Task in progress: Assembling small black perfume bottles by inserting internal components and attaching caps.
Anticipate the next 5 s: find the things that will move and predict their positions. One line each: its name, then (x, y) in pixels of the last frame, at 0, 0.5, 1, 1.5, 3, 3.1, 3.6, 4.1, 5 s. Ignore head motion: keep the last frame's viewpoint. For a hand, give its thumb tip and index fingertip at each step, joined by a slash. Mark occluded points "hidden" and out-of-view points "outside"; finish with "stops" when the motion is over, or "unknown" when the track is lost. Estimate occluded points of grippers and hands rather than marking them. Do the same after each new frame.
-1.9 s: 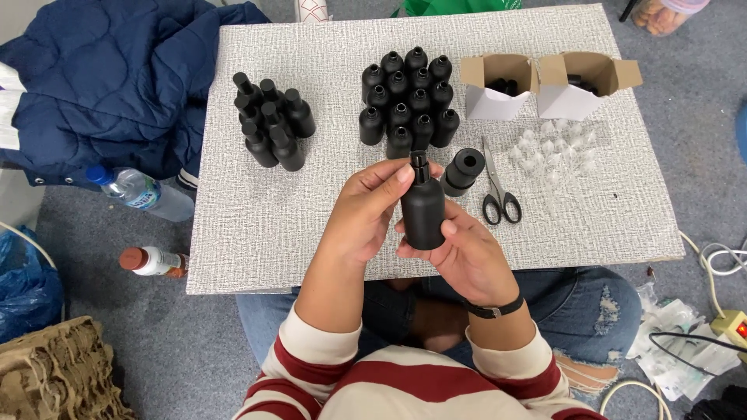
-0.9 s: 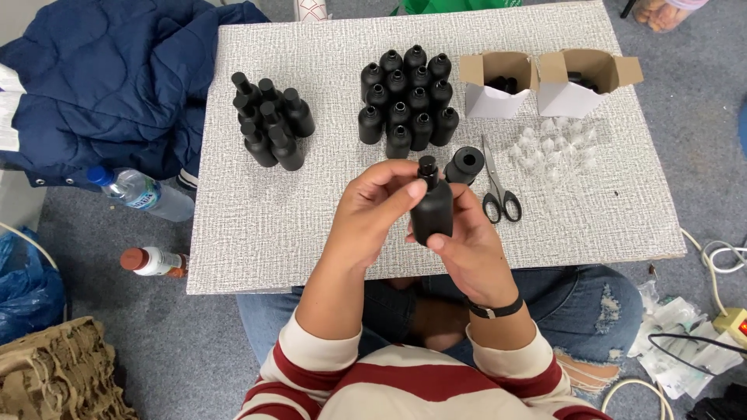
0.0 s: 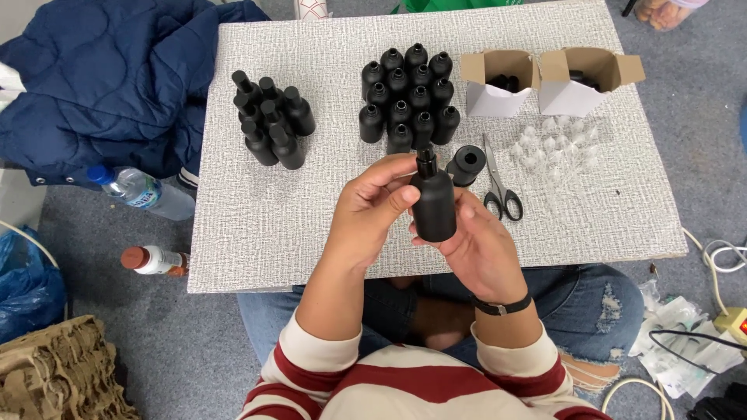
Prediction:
matte black perfume bottle: (433, 203) (438, 190) (438, 187) (438, 190) (448, 209) (449, 209) (438, 197) (446, 189) (429, 182)
left hand: (418, 188)/(420, 159) (440, 204)/(424, 156) (427, 193)/(424, 152) (428, 197)/(421, 155) (453, 234)/(444, 176) (447, 225)/(439, 176) (426, 205)/(421, 166) (438, 205)/(430, 157) (416, 200)/(417, 172)
right hand: (467, 207)/(436, 199) (459, 210)/(455, 184) (467, 204)/(441, 192) (467, 209)/(441, 199) (425, 247)/(468, 183) (422, 250)/(466, 181) (432, 236)/(447, 188) (435, 225)/(466, 177) (441, 221)/(452, 182)

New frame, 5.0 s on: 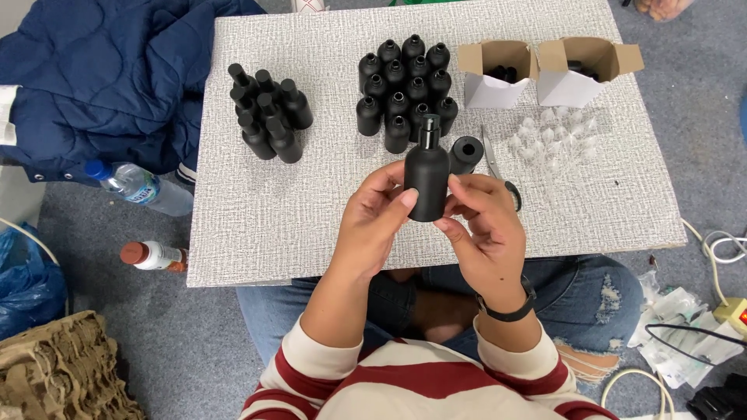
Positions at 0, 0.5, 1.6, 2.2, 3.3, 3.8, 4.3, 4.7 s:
matte black perfume bottle: (426, 177) (429, 182) (407, 204) (406, 205) (404, 207) (405, 207) (403, 206) (391, 198)
black bottle cap: hidden hidden hidden hidden hidden hidden (542, 59) (461, 153)
left hand: (413, 196)/(415, 167) (427, 213)/(417, 166) (427, 218)/(418, 190) (424, 217)/(415, 191) (421, 218)/(411, 193) (424, 219)/(412, 195) (422, 215)/(412, 192) (412, 215)/(402, 181)
right hand: (439, 217)/(450, 177) (429, 225)/(457, 174) (616, 54)/(614, 44) (586, 78)/(575, 74) (573, 84)/(572, 77) (582, 85)/(578, 73) (520, 69)/(533, 48) (460, 160)/(454, 139)

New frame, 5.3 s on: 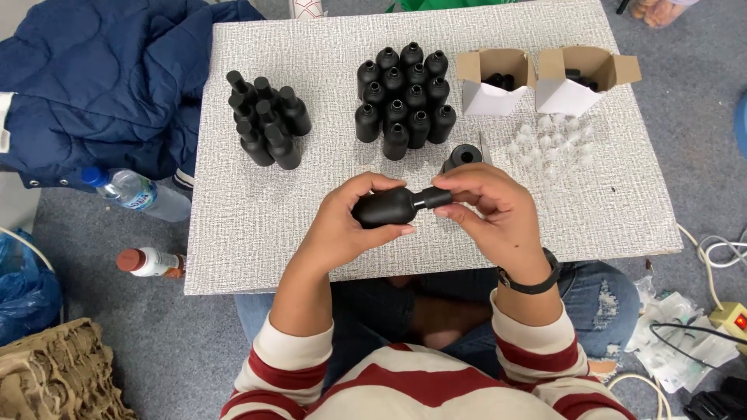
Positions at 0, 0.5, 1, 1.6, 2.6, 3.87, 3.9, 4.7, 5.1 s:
matte black perfume bottle: (388, 208) (391, 209) (391, 217) (397, 218) (403, 216) (421, 227) (422, 227) (443, 253) (436, 251)
black bottle cap: (437, 197) (444, 207) (444, 212) (446, 213) (448, 206) (456, 220) (457, 220) hidden hidden
left hand: (410, 231)/(402, 189) (409, 219)/(401, 205) (406, 215)/(403, 213) (412, 214)/(407, 219) (409, 229)/(410, 213) (427, 246)/(419, 210) (427, 245)/(419, 209) (454, 274)/(441, 287) (445, 277)/(426, 258)
right hand: (440, 205)/(438, 183) (437, 212)/(434, 190) (435, 212)/(435, 196) (438, 216)/(435, 197) (443, 213)/(436, 181) (444, 227)/(447, 202) (445, 226)/(447, 203) (477, 212)/(480, 238) (470, 206)/(470, 241)

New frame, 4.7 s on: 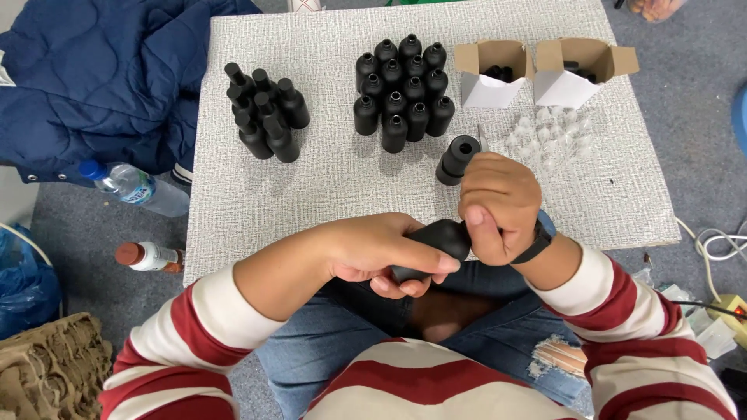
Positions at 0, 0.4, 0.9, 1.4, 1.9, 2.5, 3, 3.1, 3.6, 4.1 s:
matte black perfume bottle: (434, 245) (428, 244) (427, 227) (438, 155) (450, 179) (430, 214) (438, 231) (437, 227) (426, 207) (432, 199)
black bottle cap: hidden hidden hidden (442, 108) (457, 136) (431, 167) (441, 181) (438, 178) (425, 164) (435, 156)
left hand: (445, 266)/(432, 279) (436, 269)/(419, 251) (431, 248)/(412, 223) (435, 168)/(439, 149) (439, 183)/(436, 151) (428, 160)/(442, 156) (446, 171)/(460, 174) (441, 171)/(458, 173) (419, 178)/(416, 142) (430, 214)/(420, 153)
right hand: (466, 202)/(470, 229) (461, 196)/(461, 232) (447, 177)/(463, 217) (435, 196)/(457, 132) (430, 212)/(467, 154) (443, 220)/(432, 182) (457, 230)/(440, 204) (456, 226)/(441, 204) (442, 216)/(434, 175) (457, 209)/(458, 177)

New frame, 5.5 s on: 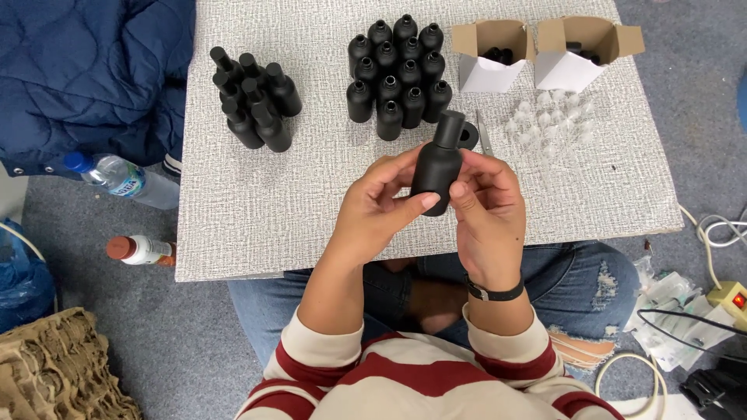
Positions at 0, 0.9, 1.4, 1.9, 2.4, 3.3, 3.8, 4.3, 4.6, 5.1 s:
matte black perfume bottle: (435, 174) (428, 165) (436, 174) (449, 171) (449, 172) (450, 172) (448, 171) (445, 170) (441, 169) (438, 176)
black bottle cap: (449, 128) (418, 118) (393, 163) (400, 173) (400, 172) (400, 171) (397, 169) (396, 167) (391, 166) (387, 169)
left hand: (437, 197)/(426, 148) (426, 192)/(412, 144) (406, 181)/(404, 150) (406, 188)/(399, 154) (408, 188)/(397, 154) (403, 183)/(394, 148) (402, 183)/(394, 154) (396, 179)/(388, 150) (391, 178)/(383, 152) (388, 179)/(380, 164)
right hand: (458, 183)/(466, 156) (439, 186)/(441, 163) (454, 186)/(455, 150) (456, 188)/(484, 134) (459, 188)/(473, 139) (463, 189)/(486, 137) (462, 192)/(478, 148) (465, 188)/(483, 146) (457, 194)/(475, 150) (451, 199)/(466, 145)

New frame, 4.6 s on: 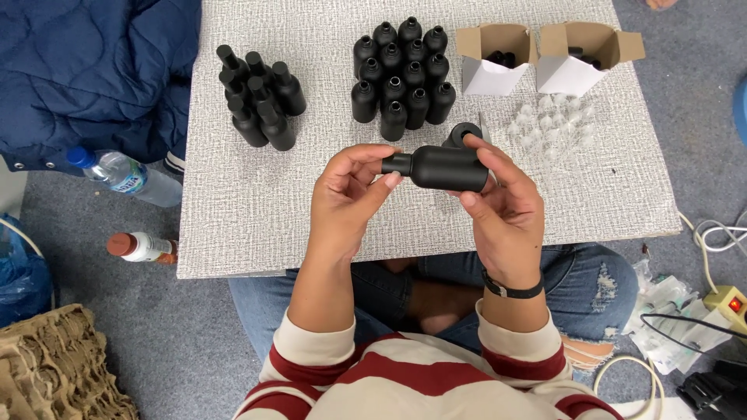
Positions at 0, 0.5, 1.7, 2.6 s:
matte black perfume bottle: (446, 168) (443, 175) (439, 183) (380, 187)
black bottle cap: (397, 165) (393, 168) (428, 148) (381, 177)
left hand: (397, 176)/(389, 151) (394, 177)/(386, 162) (428, 162)/(429, 111) (386, 187)/(383, 158)
right hand: (462, 193)/(481, 150) (455, 198)/(472, 145) (420, 207)/(457, 164) (387, 205)/(388, 175)

